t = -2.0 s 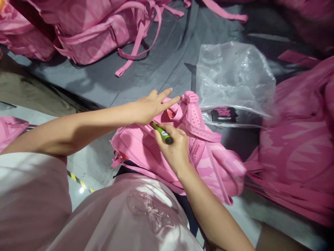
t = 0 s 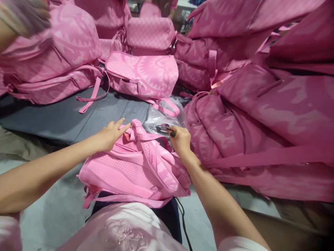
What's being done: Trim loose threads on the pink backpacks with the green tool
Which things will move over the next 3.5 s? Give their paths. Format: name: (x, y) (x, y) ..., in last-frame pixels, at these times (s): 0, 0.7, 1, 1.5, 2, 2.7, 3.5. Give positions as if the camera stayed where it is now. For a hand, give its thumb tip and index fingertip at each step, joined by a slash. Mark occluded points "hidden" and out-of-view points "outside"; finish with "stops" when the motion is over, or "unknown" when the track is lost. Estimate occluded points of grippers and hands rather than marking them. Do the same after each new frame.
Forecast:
green thread-trimming tool: (172, 132) (173, 150) (190, 140) (181, 149) (169, 164) (173, 161) (182, 132)
black and pink card: hidden (165, 129) (165, 129) (162, 132) (148, 149) (148, 153) (134, 145)
left hand: (110, 138)/(130, 125) (153, 132)/(151, 134) (153, 126)/(155, 127) (149, 135)/(158, 129) (153, 155)/(150, 152) (153, 152)/(153, 149) (134, 145)/(132, 145)
right hand: (169, 129)/(167, 131) (172, 142)/(165, 139) (172, 132)/(168, 132) (165, 138)/(161, 141) (156, 153)/(154, 158) (151, 158)/(162, 169) (168, 134)/(168, 132)

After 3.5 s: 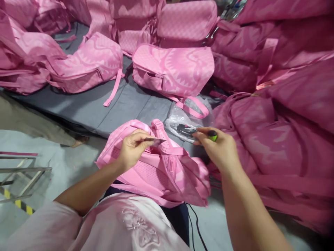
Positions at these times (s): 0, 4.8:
green thread-trimming tool: (210, 135) (222, 196)
pink camouflage backpack: (173, 70) (146, 161)
left hand: (155, 141)/(153, 141) (102, 140)/(98, 131)
right hand: (191, 136)/(192, 133) (212, 179)/(207, 172)

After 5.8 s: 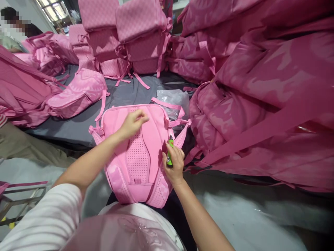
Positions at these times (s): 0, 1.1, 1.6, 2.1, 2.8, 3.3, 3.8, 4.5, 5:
green thread-trimming tool: (170, 152) hidden (170, 136) (163, 160) (147, 156) (161, 150) (169, 145) (165, 143) (166, 141)
pink camouflage backpack: (138, 153) (117, 147) (122, 131) (121, 153) (122, 146) (116, 145) (123, 143) stops
left hand: (146, 121)/(143, 126) (114, 136)/(116, 130) unknown

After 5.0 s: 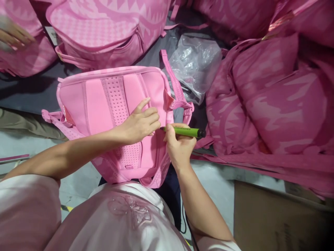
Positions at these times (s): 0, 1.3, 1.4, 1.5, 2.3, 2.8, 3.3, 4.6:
green thread-trimming tool: (184, 131) (158, 177) (147, 163) (148, 157) (155, 150) (151, 141) (151, 140) (146, 141)
pink camouflage backpack: (121, 124) (153, 172) (151, 170) (151, 162) (146, 154) (144, 152) (143, 152) (142, 149)
left hand: (155, 126)/(153, 129) (133, 158)/(122, 154) (130, 140)/(129, 137) (130, 130)/(136, 115) (138, 130)/(153, 99) (138, 125)/(151, 100) (137, 125)/(147, 98) (134, 122)/(145, 98)
right hand: (167, 123)/(167, 128) (146, 165)/(133, 160) (143, 151)/(135, 147) (143, 147)/(136, 144) (144, 143)/(146, 133) (141, 141)/(142, 137) (141, 143)/(138, 137) (139, 141)/(134, 138)

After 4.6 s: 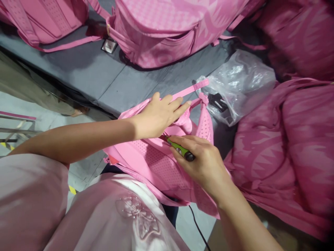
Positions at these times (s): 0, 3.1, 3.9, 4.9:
green thread-trimming tool: (179, 148) (163, 143) (155, 140) (155, 141)
pink camouflage backpack: (166, 153) (153, 143) (168, 153) (171, 155)
left hand: (166, 124)/(190, 103) (143, 127)/(152, 96) (139, 122)/(153, 96) (139, 121)/(153, 97)
right hand: (171, 146)/(165, 140) (153, 143)/(150, 133) (152, 141)/(146, 131) (148, 139)/(145, 129)

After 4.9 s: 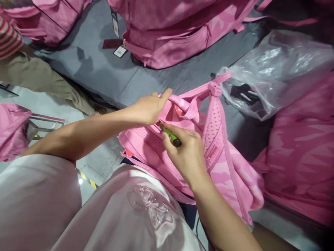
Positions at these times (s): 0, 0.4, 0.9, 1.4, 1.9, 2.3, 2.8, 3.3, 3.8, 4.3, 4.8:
green thread-trimming tool: (170, 135) (168, 134) (173, 135) (175, 135) (207, 121) (236, 109) (276, 92) (196, 134) (228, 147) (216, 145) (197, 136)
pink camouflage backpack: (188, 150) (186, 148) (188, 147) (187, 152) (188, 155) (175, 130) (181, 156) (174, 164) (173, 170) (178, 159) (169, 152)
black and pink card: hidden hidden hidden hidden hidden (248, 87) (253, 89) (179, 122) (160, 132) (164, 131) hidden
left hand: (154, 117)/(168, 92) (154, 117)/(168, 93) (154, 116)/(169, 92) (155, 115)/(167, 91) (155, 113)/(167, 92) (154, 116)/(169, 94) (154, 115)/(167, 92) (157, 115)/(157, 86) (160, 131)/(150, 132) (142, 131)/(135, 111) (138, 128)/(137, 114)
right hand: (163, 133)/(160, 124) (165, 133)/(160, 123) (166, 133)/(161, 124) (168, 135)/(163, 127) (242, 88)/(238, 99) (260, 92)/(247, 101) (261, 92)/(254, 93) (193, 126)/(179, 123) (189, 133)/(188, 120) (173, 131)/(168, 132) (159, 126)/(154, 124)

